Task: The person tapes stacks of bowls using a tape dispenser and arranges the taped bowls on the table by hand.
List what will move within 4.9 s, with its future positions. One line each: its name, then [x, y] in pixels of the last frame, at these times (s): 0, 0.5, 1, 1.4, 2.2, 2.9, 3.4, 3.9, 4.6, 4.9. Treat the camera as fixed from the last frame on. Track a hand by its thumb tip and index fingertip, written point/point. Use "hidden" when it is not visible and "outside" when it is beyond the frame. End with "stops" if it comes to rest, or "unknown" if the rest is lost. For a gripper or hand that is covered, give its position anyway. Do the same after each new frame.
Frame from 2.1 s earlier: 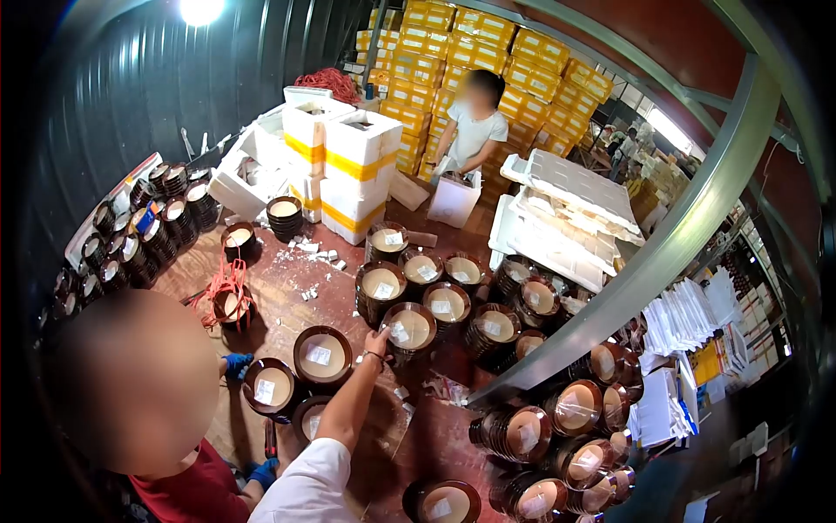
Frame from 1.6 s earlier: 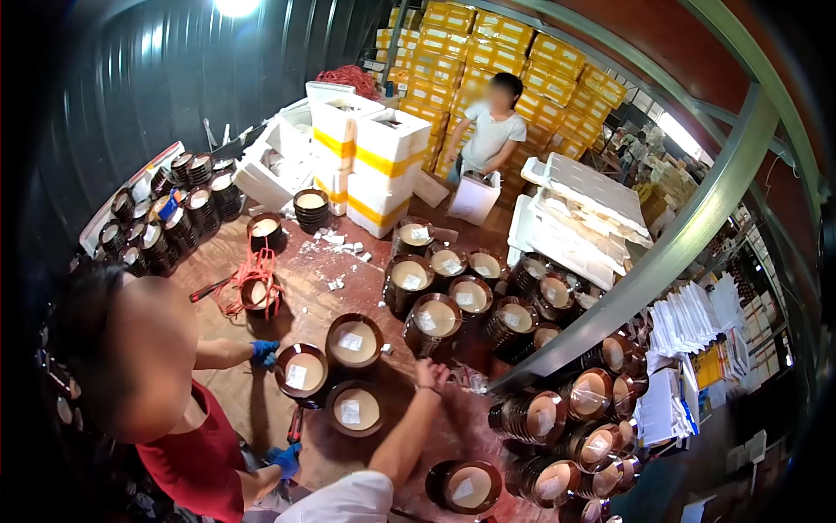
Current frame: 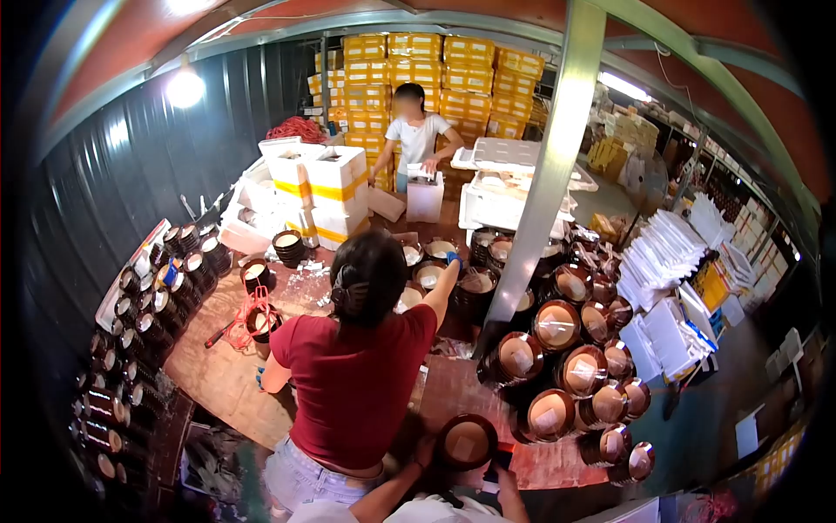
orange and blue tape dispenser: [499, 465] [493, 474] [476, 480] [484, 475] [511, 483] [490, 486] [487, 482] [490, 481] [517, 481] [510, 488]
left hand: [430, 425]/[435, 419] [466, 446]/[482, 445] [458, 451]/[470, 452] [468, 457]/[480, 454] [481, 486]/[497, 465] [464, 481]/[475, 472] [467, 471]/[472, 468] [473, 465]/[473, 461] [458, 432]/[454, 435] [451, 442]/[447, 445]
right hand: [493, 462]/[491, 462] [497, 481]/[502, 481] [478, 491]/[485, 476] [482, 491]/[491, 469] [516, 501]/[517, 489] [491, 506]/[497, 486] [483, 502]/[492, 483] [492, 502]/[501, 481] [523, 498]/[523, 477] [516, 503]/[518, 488]

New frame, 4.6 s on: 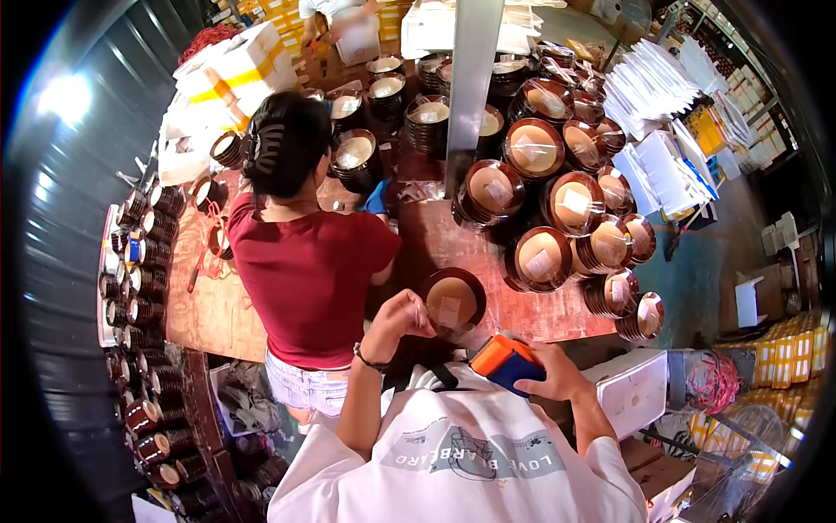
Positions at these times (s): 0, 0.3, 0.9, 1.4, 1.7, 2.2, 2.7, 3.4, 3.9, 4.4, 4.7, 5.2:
orange and blue tape dispenser: [507, 362] [500, 369] [522, 386] [566, 402] [585, 406] [563, 412] [569, 382] [528, 346] [396, 308] [399, 318] [384, 324] [379, 323]
left hand: [422, 306]/[420, 310] [422, 315]/[419, 320] [413, 340]/[412, 341] [394, 322]/[396, 326] [346, 322]/[351, 328] [332, 326]/[337, 328] [399, 335]/[401, 336] [384, 314]/[387, 311] [392, 313]/[395, 310] [414, 303]/[414, 302] [415, 301]/[416, 300] [409, 303]/[401, 300]
right hand: [516, 386]/[514, 354] [510, 391]/[511, 367] [535, 402]/[540, 383] [587, 419]/[568, 403] [604, 420]/[595, 402] [588, 435]/[586, 415] [587, 395]/[579, 384] [540, 358]/[555, 350] [385, 296]/[416, 304] [389, 306]/[416, 317] [371, 317]/[403, 323] [364, 317]/[401, 321]

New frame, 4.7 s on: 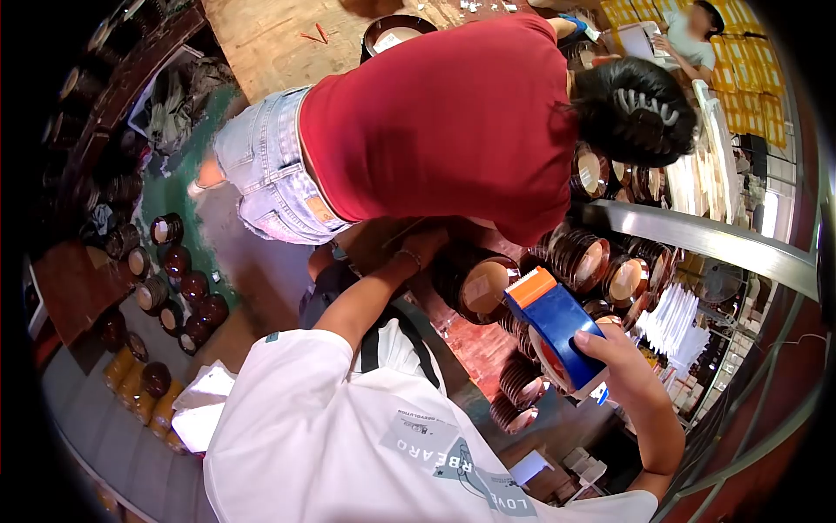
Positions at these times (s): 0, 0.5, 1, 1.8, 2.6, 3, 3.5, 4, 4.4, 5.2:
orange and blue tape dispenser: [555, 331] [553, 325] [558, 316] [568, 348] [578, 356] [583, 365] [577, 378] [547, 376] [531, 383] [505, 380]
left hand: [447, 236]/[445, 233] [444, 232]/[440, 220] [445, 232]/[455, 229] [505, 331]/[525, 318] [512, 278]/[522, 262] [493, 305]/[495, 281] [481, 308]/[487, 288] [473, 316]/[492, 293] [476, 325]/[497, 303] [474, 316]/[498, 300]
right hand: [578, 330]/[560, 343] [578, 326]/[558, 338] [582, 312]/[562, 330] [593, 338]/[571, 332] [601, 345]/[580, 343] [598, 358]/[577, 362] [589, 379]/[571, 379] [556, 382]/[538, 382] [535, 395]/[520, 393] [508, 391]/[497, 388]

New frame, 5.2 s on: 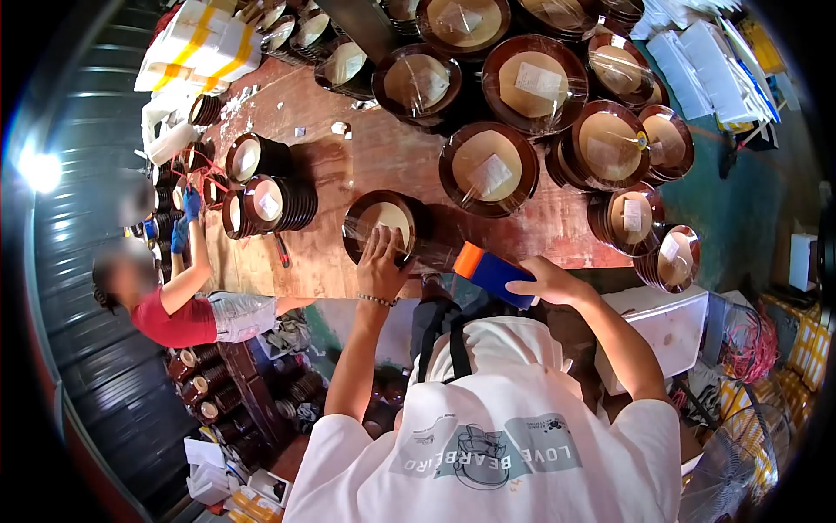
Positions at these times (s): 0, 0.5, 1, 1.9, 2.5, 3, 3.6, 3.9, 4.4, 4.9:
orange and blue tape dispenser: [496, 275] [512, 283] [512, 276] [521, 270] [527, 267] [530, 268] [536, 264] [535, 269] [554, 277] [531, 263]
right hand: [506, 286]/[513, 288] [528, 299]/[534, 295] [528, 293]/[539, 285] [538, 279]/[537, 281] [540, 276]/[543, 274] [542, 278]/[550, 274] [547, 269]/[546, 269] [548, 281]/[555, 275] [569, 286]/[575, 285] [533, 266]/[546, 270]

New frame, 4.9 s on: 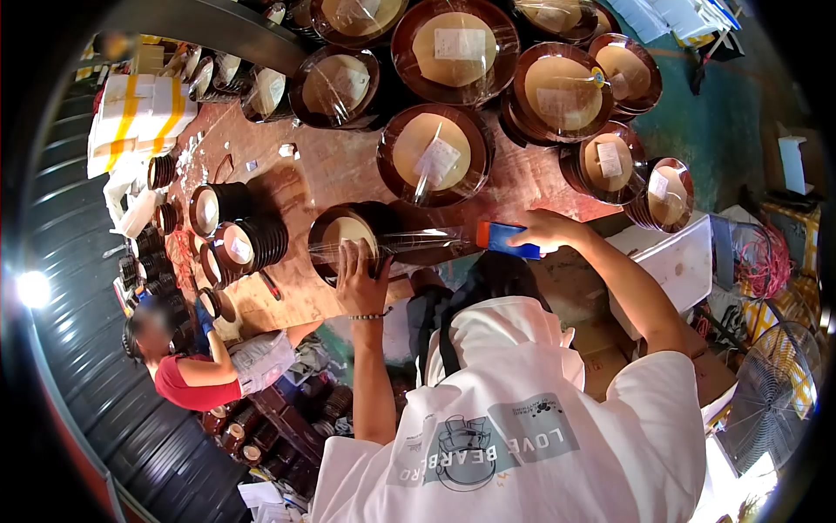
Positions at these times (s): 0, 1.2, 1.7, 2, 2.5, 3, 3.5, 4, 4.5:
orange and blue tape dispenser: [511, 238] [505, 232] [483, 235] [484, 235] [486, 234] [490, 235] [480, 225] [521, 209] [526, 203]
left hand: [386, 254]/[362, 235] [387, 251]/[362, 233] [355, 293]/[341, 275] [319, 288]/[325, 285] [383, 258]/[391, 242] [449, 242]/[444, 231] [443, 229]/[442, 224] [446, 227]/[450, 228] [442, 222]/[453, 217]
right hand: [513, 241]/[529, 240] [503, 237]/[527, 234] [481, 236]/[506, 236] [481, 235]/[506, 235] [484, 235]/[501, 236] [487, 235]/[504, 233] [443, 234]/[456, 222] [497, 223]/[515, 212] [459, 218]/[466, 207]

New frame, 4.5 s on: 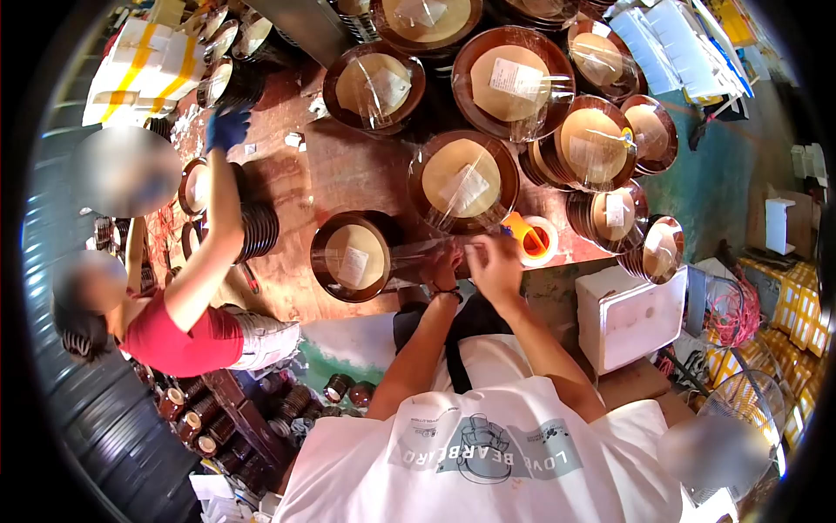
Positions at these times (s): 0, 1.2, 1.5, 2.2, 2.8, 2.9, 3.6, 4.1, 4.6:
left hand: [443, 243]/[453, 239] [421, 254]/[431, 251] [420, 254]/[430, 251] [410, 265]/[420, 263] [296, 237]/[329, 230] [299, 228]/[329, 224] [324, 225]/[348, 225] [338, 249]/[358, 239] [314, 268]/[327, 249]
right hand: [470, 245]/[478, 235] [402, 211]/[398, 203] [403, 215]/[403, 209] [417, 241]/[420, 238] [396, 219]/[395, 224] [394, 215]/[390, 223] [398, 213]/[374, 218] [399, 202]/[386, 210] [479, 250]/[495, 235]

